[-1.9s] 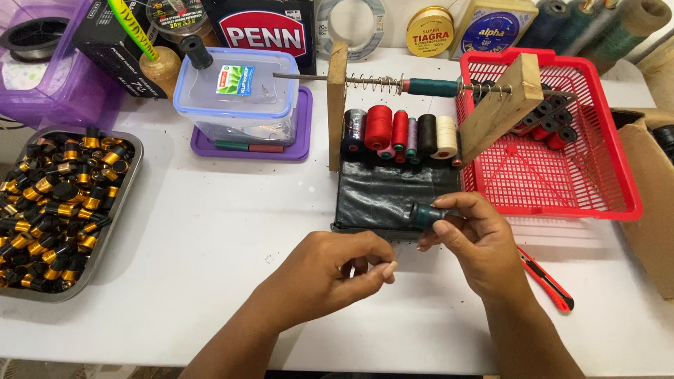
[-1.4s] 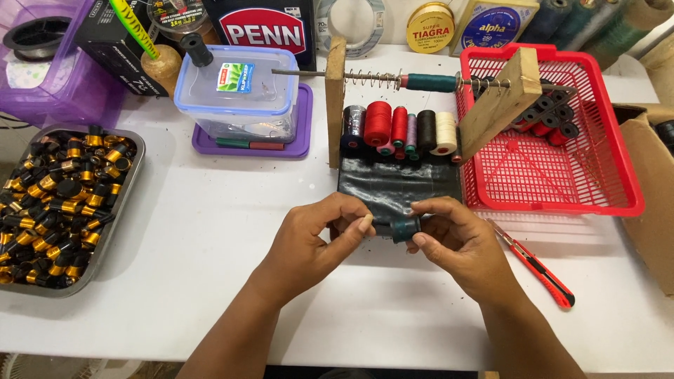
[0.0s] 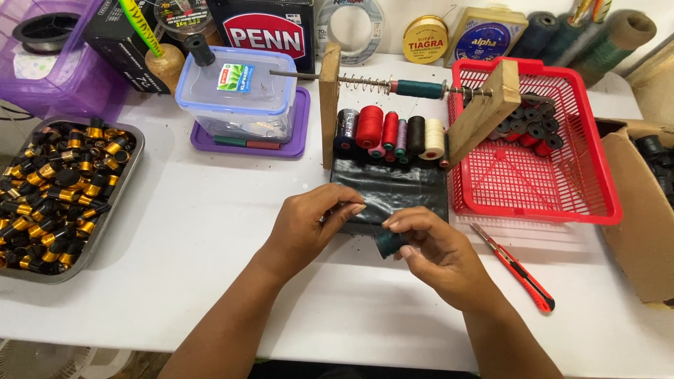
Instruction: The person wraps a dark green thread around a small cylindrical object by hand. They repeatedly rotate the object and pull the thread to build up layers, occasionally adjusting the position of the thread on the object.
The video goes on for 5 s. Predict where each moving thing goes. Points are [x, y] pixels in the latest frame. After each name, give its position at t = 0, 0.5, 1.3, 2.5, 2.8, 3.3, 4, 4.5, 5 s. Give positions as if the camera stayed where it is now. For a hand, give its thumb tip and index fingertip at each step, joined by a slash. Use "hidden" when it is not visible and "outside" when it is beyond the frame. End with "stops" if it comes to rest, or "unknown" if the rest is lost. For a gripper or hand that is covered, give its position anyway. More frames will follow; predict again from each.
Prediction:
small black cylinder wrapped in dark green thread: [392, 243] [398, 237] [386, 256] [442, 189] [441, 182] [412, 202] [389, 224] [384, 225] [388, 236]
left hand: [358, 201]/[362, 201] [360, 201]/[363, 200] [346, 213]/[346, 206] [387, 225]/[387, 217] [385, 226]/[393, 219] [381, 228]/[381, 226] [362, 196]/[360, 194] [360, 195]/[358, 193] [369, 206]/[360, 204]
right hand: [402, 252]/[393, 232] [408, 246]/[399, 229] [399, 265]/[391, 251] [458, 200]/[452, 179] [460, 189]/[449, 171] [426, 202]/[416, 193] [398, 238]/[390, 215] [393, 239]/[386, 216] [397, 241]/[391, 232]

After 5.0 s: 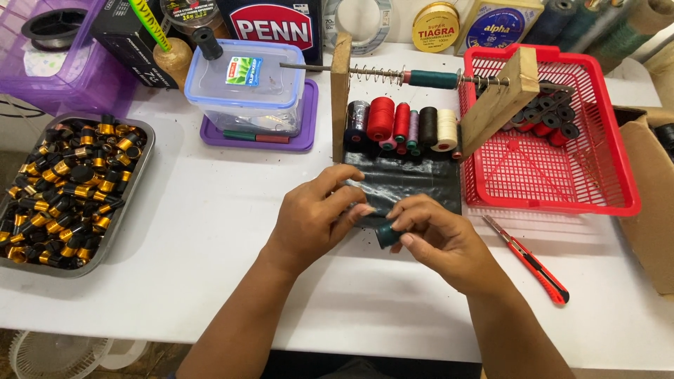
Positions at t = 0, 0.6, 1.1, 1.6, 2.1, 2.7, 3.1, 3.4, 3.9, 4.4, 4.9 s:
small black cylinder wrapped in dark green thread: [391, 234] [471, 189] [448, 186] [393, 222] [393, 225] [425, 257] [467, 190] [447, 185] [397, 214] [390, 224] [393, 229]
left hand: [371, 203]/[361, 201] [401, 259]/[367, 247] [403, 245]/[402, 245] [368, 214]/[367, 217] [361, 193]/[360, 194] [383, 227]/[362, 215] [387, 236]/[394, 223] [393, 244]/[398, 239] [371, 220]/[371, 216] [366, 205]/[366, 200] [364, 203]/[365, 199]
right hand: [400, 239]/[394, 229] [495, 184]/[487, 175] [466, 185]/[462, 175] [402, 231]/[401, 207] [402, 236]/[396, 209] [441, 263]/[430, 237] [486, 195]/[477, 177] [462, 191]/[460, 175] [404, 224]/[403, 203] [397, 235]/[394, 209] [401, 239]/[395, 216]

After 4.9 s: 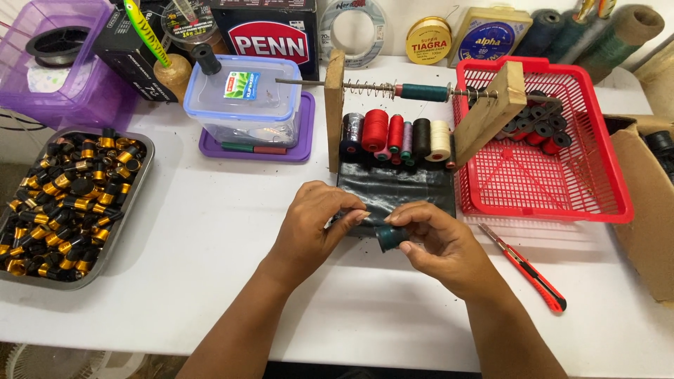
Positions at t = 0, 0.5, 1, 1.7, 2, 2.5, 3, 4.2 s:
small black cylinder wrapped in dark green thread: [393, 236] [405, 248] [425, 259] [485, 205] [470, 194] [413, 213] [386, 233] [400, 239]
left hand: [364, 210]/[364, 207] [370, 217]/[366, 215] [372, 221]/[371, 209] [382, 244]/[382, 236] [386, 251]/[388, 253] [378, 252]/[376, 248] [362, 220]/[362, 220] [368, 218]/[371, 216]
right hand: [401, 246]/[394, 223] [417, 255]/[410, 232] [441, 266]/[430, 241] [508, 213]/[497, 191] [489, 195]/[483, 184] [420, 222]/[420, 203] [398, 246]/[394, 222] [413, 252]/[411, 227]

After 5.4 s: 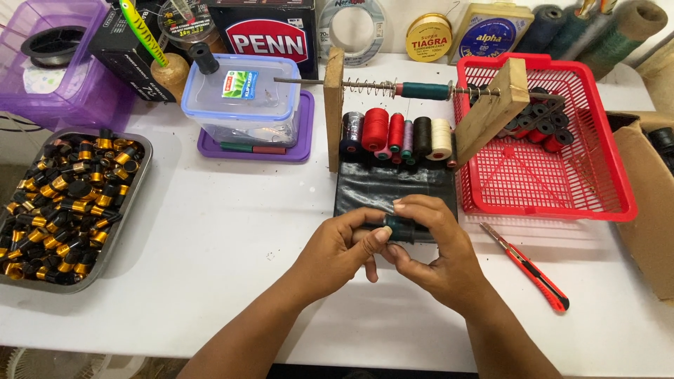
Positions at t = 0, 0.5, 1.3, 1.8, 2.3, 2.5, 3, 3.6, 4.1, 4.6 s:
small black cylinder wrapped in dark green thread: [399, 228] [401, 238] [401, 233] [404, 235] [407, 238] stops
left hand: [385, 232]/[396, 221] [390, 234]/[400, 233] [388, 229]/[397, 232] [389, 229]/[395, 233] [393, 231]/[391, 247] [393, 233]/[392, 247] [394, 241]/[395, 237] [394, 252]/[401, 219] [393, 247]/[400, 218] [396, 246]/[397, 229]
right hand: [392, 247]/[398, 208] [386, 249]/[390, 224] [392, 245]/[395, 220] [394, 247]/[396, 220] [403, 250]/[401, 228] [402, 250]/[401, 228] [402, 251]/[403, 226] [404, 249]/[411, 215] [403, 249]/[406, 223] [402, 249]/[403, 225]

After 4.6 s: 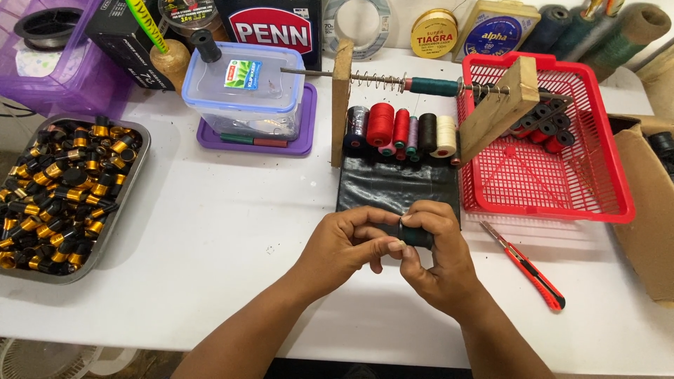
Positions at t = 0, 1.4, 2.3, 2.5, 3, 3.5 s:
right hand: [405, 247]/[408, 223] [413, 249]/[410, 220] [412, 247]/[407, 225] [413, 248]/[409, 228] [402, 249]/[403, 210] [406, 242]/[400, 223]

